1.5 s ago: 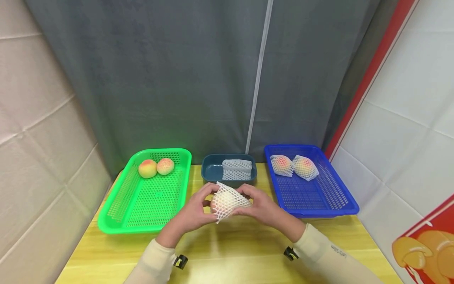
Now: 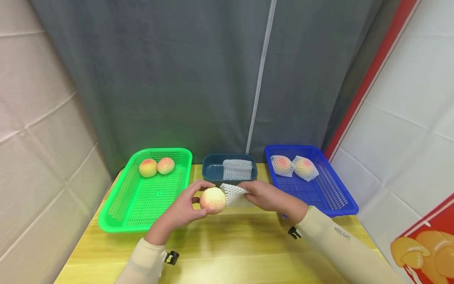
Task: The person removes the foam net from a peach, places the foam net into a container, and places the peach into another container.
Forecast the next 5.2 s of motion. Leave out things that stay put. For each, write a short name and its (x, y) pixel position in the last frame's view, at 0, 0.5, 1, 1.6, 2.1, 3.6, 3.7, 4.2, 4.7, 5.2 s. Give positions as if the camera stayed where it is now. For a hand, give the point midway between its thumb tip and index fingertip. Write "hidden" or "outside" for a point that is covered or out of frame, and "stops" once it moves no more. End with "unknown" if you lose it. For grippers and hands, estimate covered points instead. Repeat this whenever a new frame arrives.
pale yellow-pink peach: (213, 200) (210, 199) (207, 198) (205, 197) (203, 197) (203, 194) (204, 194) (201, 194) (199, 194) (184, 188)
white foam net: (234, 193) (232, 170) (225, 156) (216, 159) (215, 169) (218, 171) stops
left hand: (215, 201) (211, 199) (208, 198) (206, 197) (205, 197) (204, 194) (204, 194) (202, 194) (200, 194) (184, 189)
right hand: (240, 196) (239, 172) (230, 157) (224, 160) (219, 172) (220, 172) (220, 170) (223, 171) (231, 194) (239, 210)

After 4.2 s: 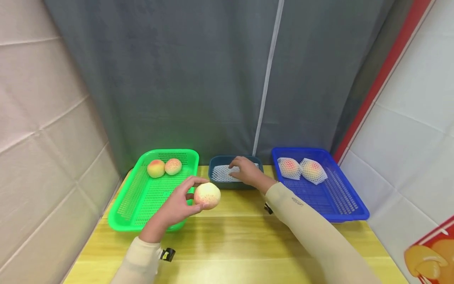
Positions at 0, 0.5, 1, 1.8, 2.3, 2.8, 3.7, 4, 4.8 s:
pale yellow-pink peach: (207, 196) (205, 195) (191, 189) (158, 174) (150, 171) (153, 176) (153, 181) stops
left hand: (208, 196) (207, 196) (190, 190) (159, 172) (151, 169) (154, 172) (154, 177) (152, 178) (150, 178)
right hand: (229, 173) (238, 196) (245, 213) (250, 221) (249, 224) (249, 226) (249, 227) stops

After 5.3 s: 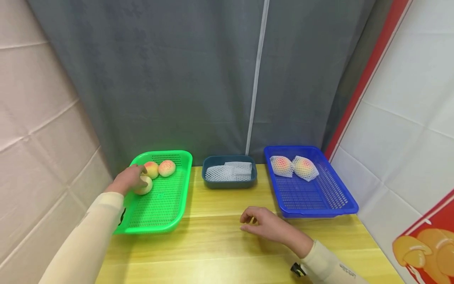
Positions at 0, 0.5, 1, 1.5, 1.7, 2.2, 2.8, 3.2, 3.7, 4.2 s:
left hand: (144, 180) (167, 175) (208, 199) (223, 220) (225, 219) (249, 210) (285, 208) (298, 208) (304, 204) (303, 205)
right hand: (240, 229) (242, 226) (243, 223) (244, 223) (244, 223) (266, 205) (285, 194) (291, 190) (297, 182) (300, 163)

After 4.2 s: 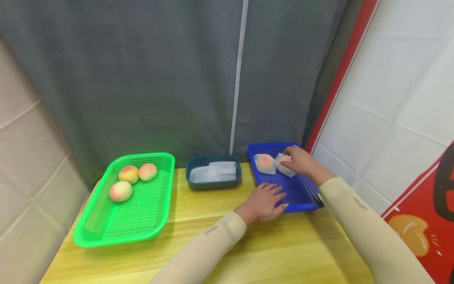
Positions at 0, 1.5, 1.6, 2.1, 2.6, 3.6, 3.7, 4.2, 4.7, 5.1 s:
yellow peach with red blush: (286, 164) (286, 164) (286, 163) (287, 158) (287, 164) (263, 172) (258, 174) (233, 190) (222, 197) (219, 208)
white foam net: (285, 165) (284, 164) (284, 164) (286, 159) (287, 165) (261, 172) (256, 174) (232, 190) (221, 198) (218, 208)
left hand: (288, 202) (286, 206) (287, 206) (286, 206) (286, 206) (233, 192) (225, 192) (203, 199) (195, 199) (197, 198)
right hand: (284, 160) (285, 163) (286, 163) (288, 158) (290, 164) (260, 173) (254, 176) (230, 194) (220, 202) (216, 212)

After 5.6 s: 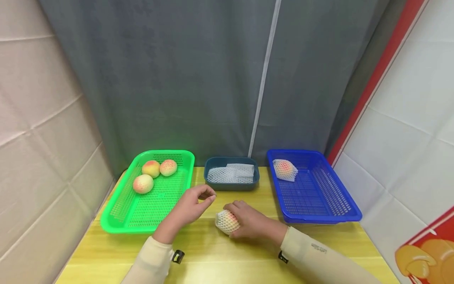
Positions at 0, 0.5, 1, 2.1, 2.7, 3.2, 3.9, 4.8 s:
yellow peach with red blush: (229, 222) (229, 222) (232, 222) (233, 222) (232, 221) (235, 211) (236, 207) (232, 208)
white foam net: (228, 222) (228, 222) (232, 222) (233, 222) (231, 221) (234, 211) (236, 207) (233, 207)
left hand: (215, 199) (217, 201) (219, 205) (217, 214) (217, 215) (214, 208) (223, 207) (227, 211)
right hand: (226, 224) (227, 224) (240, 210) (240, 220) (231, 225) (235, 214) (236, 211) (230, 213)

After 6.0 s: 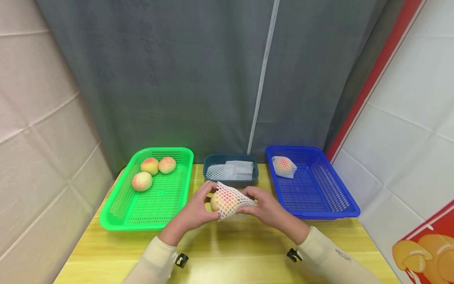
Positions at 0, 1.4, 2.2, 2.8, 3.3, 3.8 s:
yellow peach with red blush: (224, 202) (212, 202) (201, 204) stops
white foam net: (233, 200) (232, 195) (194, 161) (211, 154) (212, 159) (213, 171)
left hand: (221, 205) (215, 203) (202, 204) stops
right hand: (237, 209) (236, 197) (202, 160) (219, 152) (221, 155) (214, 170)

